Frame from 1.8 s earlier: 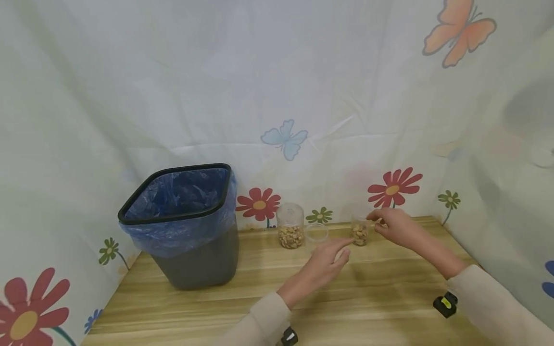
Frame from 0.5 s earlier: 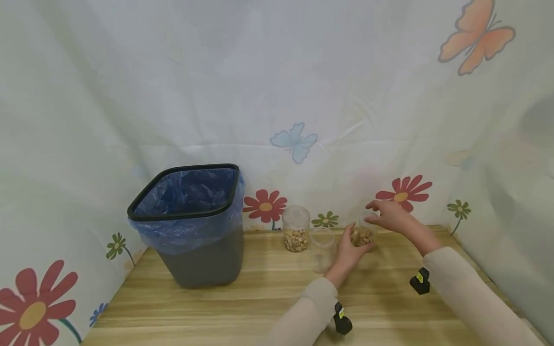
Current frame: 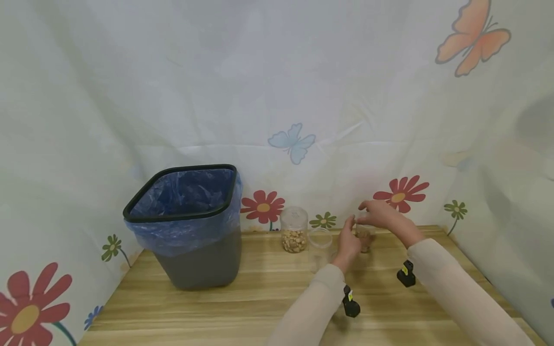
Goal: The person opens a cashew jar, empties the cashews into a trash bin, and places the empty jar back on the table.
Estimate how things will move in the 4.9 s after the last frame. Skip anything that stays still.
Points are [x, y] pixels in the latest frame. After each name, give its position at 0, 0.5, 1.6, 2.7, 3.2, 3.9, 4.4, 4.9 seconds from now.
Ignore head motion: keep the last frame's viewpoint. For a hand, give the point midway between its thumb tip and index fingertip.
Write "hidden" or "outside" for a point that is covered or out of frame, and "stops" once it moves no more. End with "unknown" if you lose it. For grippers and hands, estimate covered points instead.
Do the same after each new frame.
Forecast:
small clear cashew jar: [364, 236] [367, 239] [371, 249] [372, 251] [372, 252] [372, 255] stops
clear plastic jar lid: [364, 219] hidden hidden [374, 232] [374, 235] [374, 238] stops
left hand: [356, 223] [364, 229] [369, 238] [373, 243] [371, 248] stops
right hand: [350, 215] [352, 220] [358, 228] [361, 234] [362, 240] [361, 243] [362, 236] [358, 238]

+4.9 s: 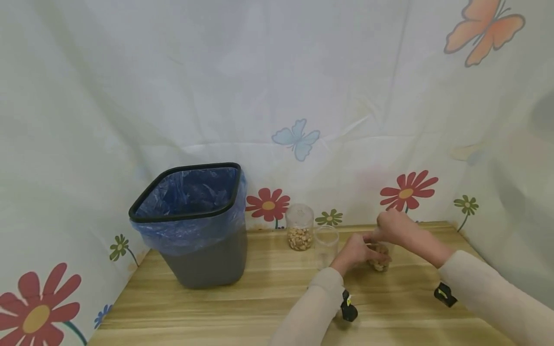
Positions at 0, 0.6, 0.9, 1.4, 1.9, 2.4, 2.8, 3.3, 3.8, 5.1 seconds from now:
clear plastic jar lid: [383, 237] [382, 235] [381, 236] [383, 235] [383, 237] [383, 237] [381, 235] [380, 234] [381, 231] [392, 223]
right hand: [365, 236] [366, 233] [364, 235] [365, 225] [369, 237] [368, 239] [366, 235] [366, 243] [370, 239] [381, 229]

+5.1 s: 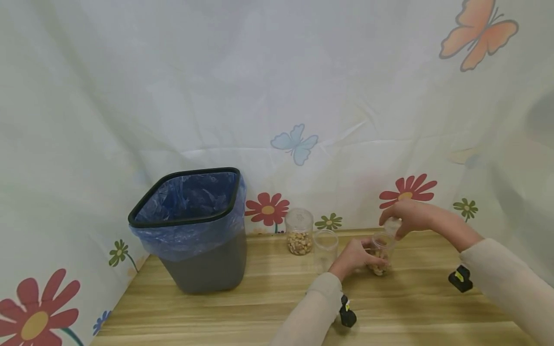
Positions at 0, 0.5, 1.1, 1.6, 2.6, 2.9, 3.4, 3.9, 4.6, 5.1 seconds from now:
small clear cashew jar: [381, 256] [381, 255] [381, 255] [380, 256] [379, 256] [378, 256] [377, 255] [386, 248] [376, 230] [351, 213]
clear plastic jar lid: [391, 226] [396, 227] [401, 232] [399, 249] [401, 257] stops
left hand: [380, 252] [380, 252] [380, 252] [379, 254] [377, 255] [377, 255] [378, 253] [384, 247] [377, 229] [353, 214]
right hand: [380, 232] [383, 233] [386, 239] [386, 250] [389, 256] stops

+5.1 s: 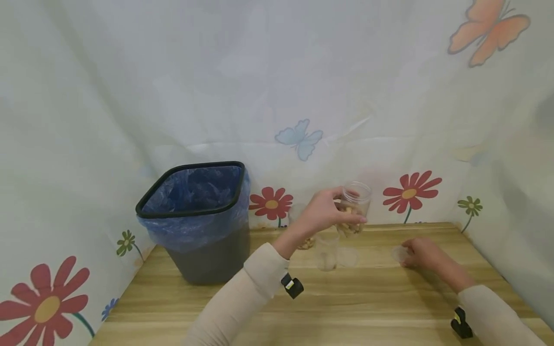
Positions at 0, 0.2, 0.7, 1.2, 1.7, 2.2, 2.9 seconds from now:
small clear cashew jar: [354, 209] [346, 208] [316, 202] [265, 199] [226, 193] [204, 178] [202, 169]
left hand: [355, 210] [349, 208] [319, 201] [269, 194] [231, 187] [211, 174] [209, 169]
right hand: [393, 252] [394, 253] [394, 253] [395, 253] [391, 244] [352, 215] [274, 202]

